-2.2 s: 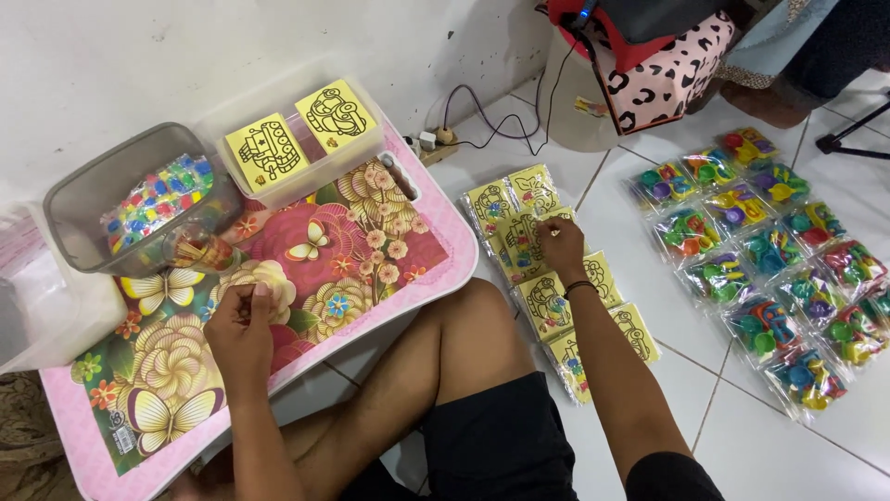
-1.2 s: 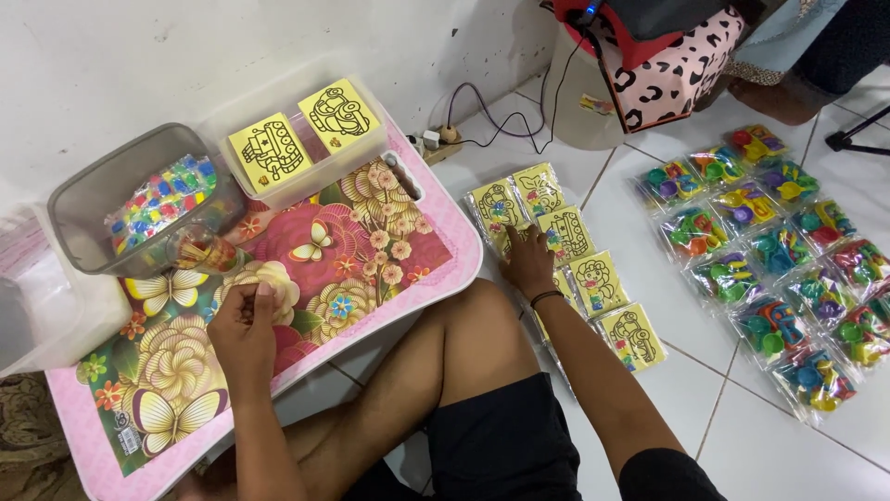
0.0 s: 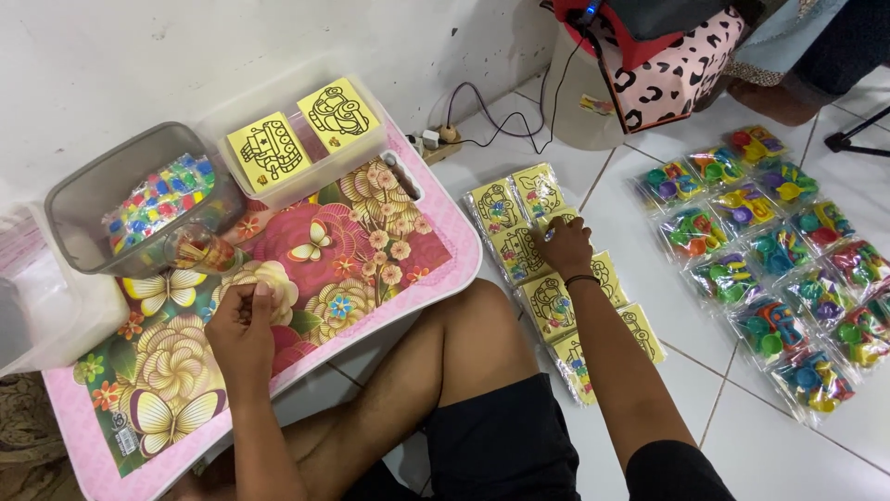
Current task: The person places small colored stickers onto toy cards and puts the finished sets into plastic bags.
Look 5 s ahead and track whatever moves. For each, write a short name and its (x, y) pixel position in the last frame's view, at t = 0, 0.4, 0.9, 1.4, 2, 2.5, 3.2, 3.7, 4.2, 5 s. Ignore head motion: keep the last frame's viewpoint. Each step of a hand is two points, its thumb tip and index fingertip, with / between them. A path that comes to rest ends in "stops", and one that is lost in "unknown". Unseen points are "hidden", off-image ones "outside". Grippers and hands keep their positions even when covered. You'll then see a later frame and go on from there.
left hand: (261, 284)/(274, 294) (264, 285)/(274, 295) (262, 285)/(272, 295) (266, 282)/(278, 291) (231, 293)/(252, 291) (239, 292)/(242, 286) (70, 298)/(64, 287) (84, 270)/(93, 261) (111, 280)/(121, 270) (77, 275)/(72, 252)
right hand: (535, 233)/(552, 231) (524, 246)/(555, 232) (525, 241)/(554, 232) (548, 224)/(559, 216) (340, 205)/(328, 183) (264, 274)/(288, 279) (293, 249)/(319, 258) (292, 244)/(321, 259) (290, 244)/(309, 262) (293, 243)/(310, 258)

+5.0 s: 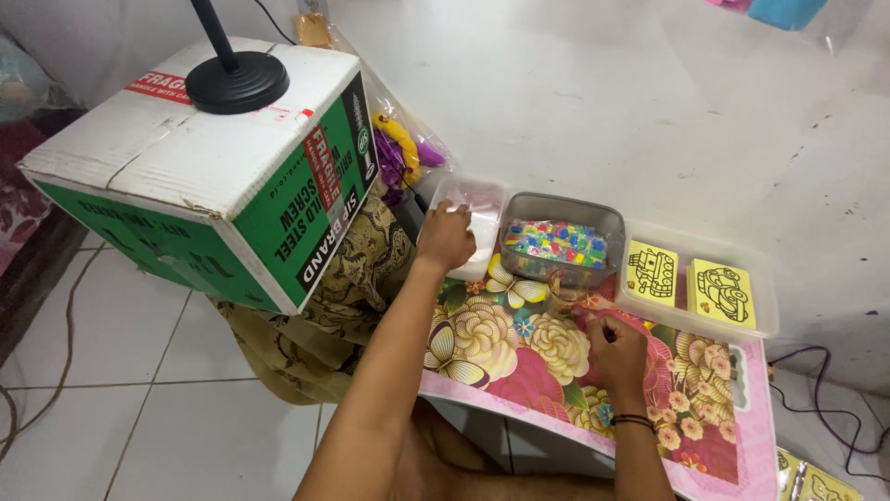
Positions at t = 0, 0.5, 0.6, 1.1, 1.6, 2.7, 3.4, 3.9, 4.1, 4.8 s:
clear plastic bag: (476, 223) (540, 164) (574, 191) (606, 324) (580, 328) stops
left hand: (467, 233)/(471, 217) (518, 207)/(538, 181) (544, 225)/(566, 205) (565, 338)/(583, 332) (536, 310)/(552, 300) (537, 320)/(541, 328) (534, 316)/(537, 330) (546, 332)/(542, 331) stops
right hand: (590, 321)/(589, 339) (608, 318)/(605, 342) (612, 317)/(608, 344) (622, 328)/(616, 353) (622, 328)/(617, 328) (615, 335)/(608, 335) (620, 330)/(611, 343) (619, 332)/(614, 349) (619, 330)/(613, 347) (613, 345)/(595, 358)

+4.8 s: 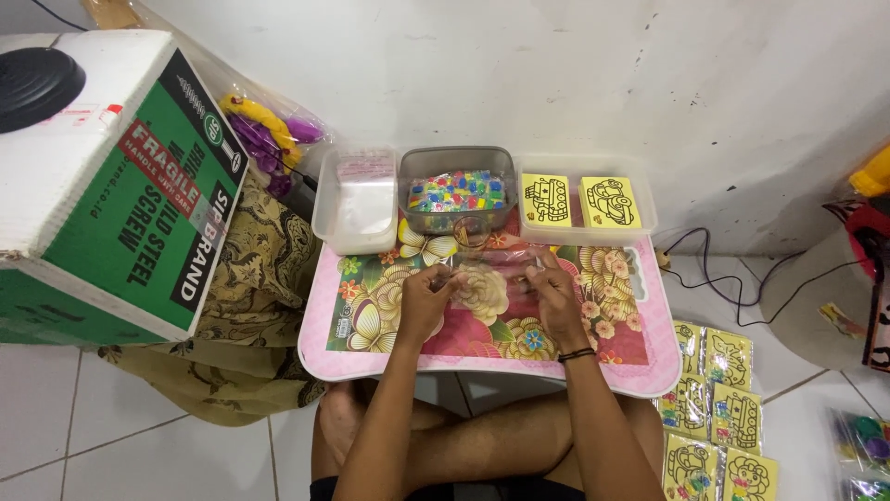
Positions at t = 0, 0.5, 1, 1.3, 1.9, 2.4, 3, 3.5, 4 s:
left hand: (471, 277)/(466, 281) (469, 275)/(462, 289) (471, 280)/(461, 294) (471, 280)/(462, 289) (470, 278)/(466, 282) (468, 275)/(466, 281) (464, 274)/(463, 277) (460, 271)/(461, 271) (457, 266)/(454, 268)
right hand: (526, 271)/(512, 288) (519, 278)/(505, 301) (523, 271)/(504, 284) (520, 275)/(500, 277) (517, 276)/(496, 260) (530, 272)/(507, 288) (578, 251)/(530, 257) (562, 249)/(540, 276) (596, 237)/(600, 220)

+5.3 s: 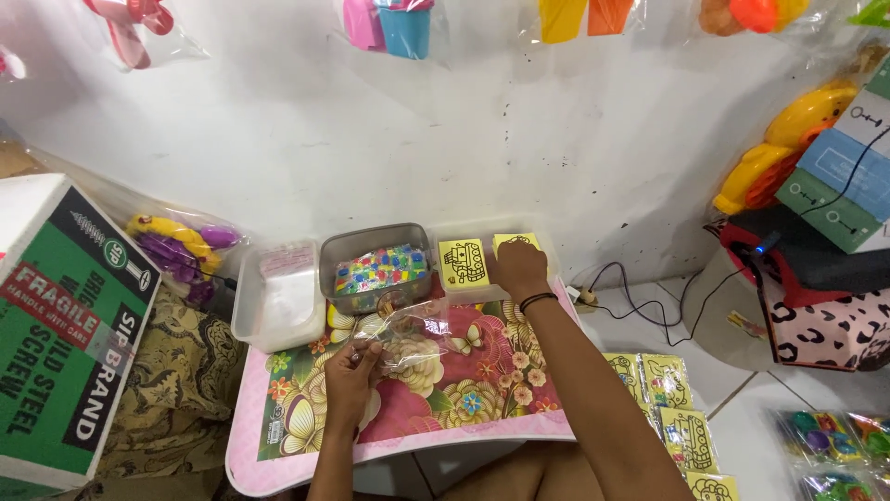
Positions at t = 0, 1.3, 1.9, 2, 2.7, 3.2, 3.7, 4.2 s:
clear plastic bag: (414, 334) (406, 335) (404, 336) (403, 338) (411, 340) (418, 343) (429, 345) (424, 351)
yellow card with car drawing: (515, 246) (479, 316) (478, 325) (479, 326) (476, 338) (477, 342) (467, 350) (457, 352)
left hand: (375, 347)/(379, 346) (373, 344)/(373, 346) (371, 346)/(373, 347) (372, 346)/(373, 347) (383, 350)/(380, 350) (388, 352)/(383, 349) (396, 362)/(396, 354) (396, 360)/(397, 353)
right hand: (490, 251)/(511, 264) (512, 310)/(499, 297) (490, 319)/(507, 290) (490, 319)/(507, 290) (487, 329)/(501, 295) (484, 327)/(496, 294) (472, 333)/(482, 300) (457, 348)/(472, 298)

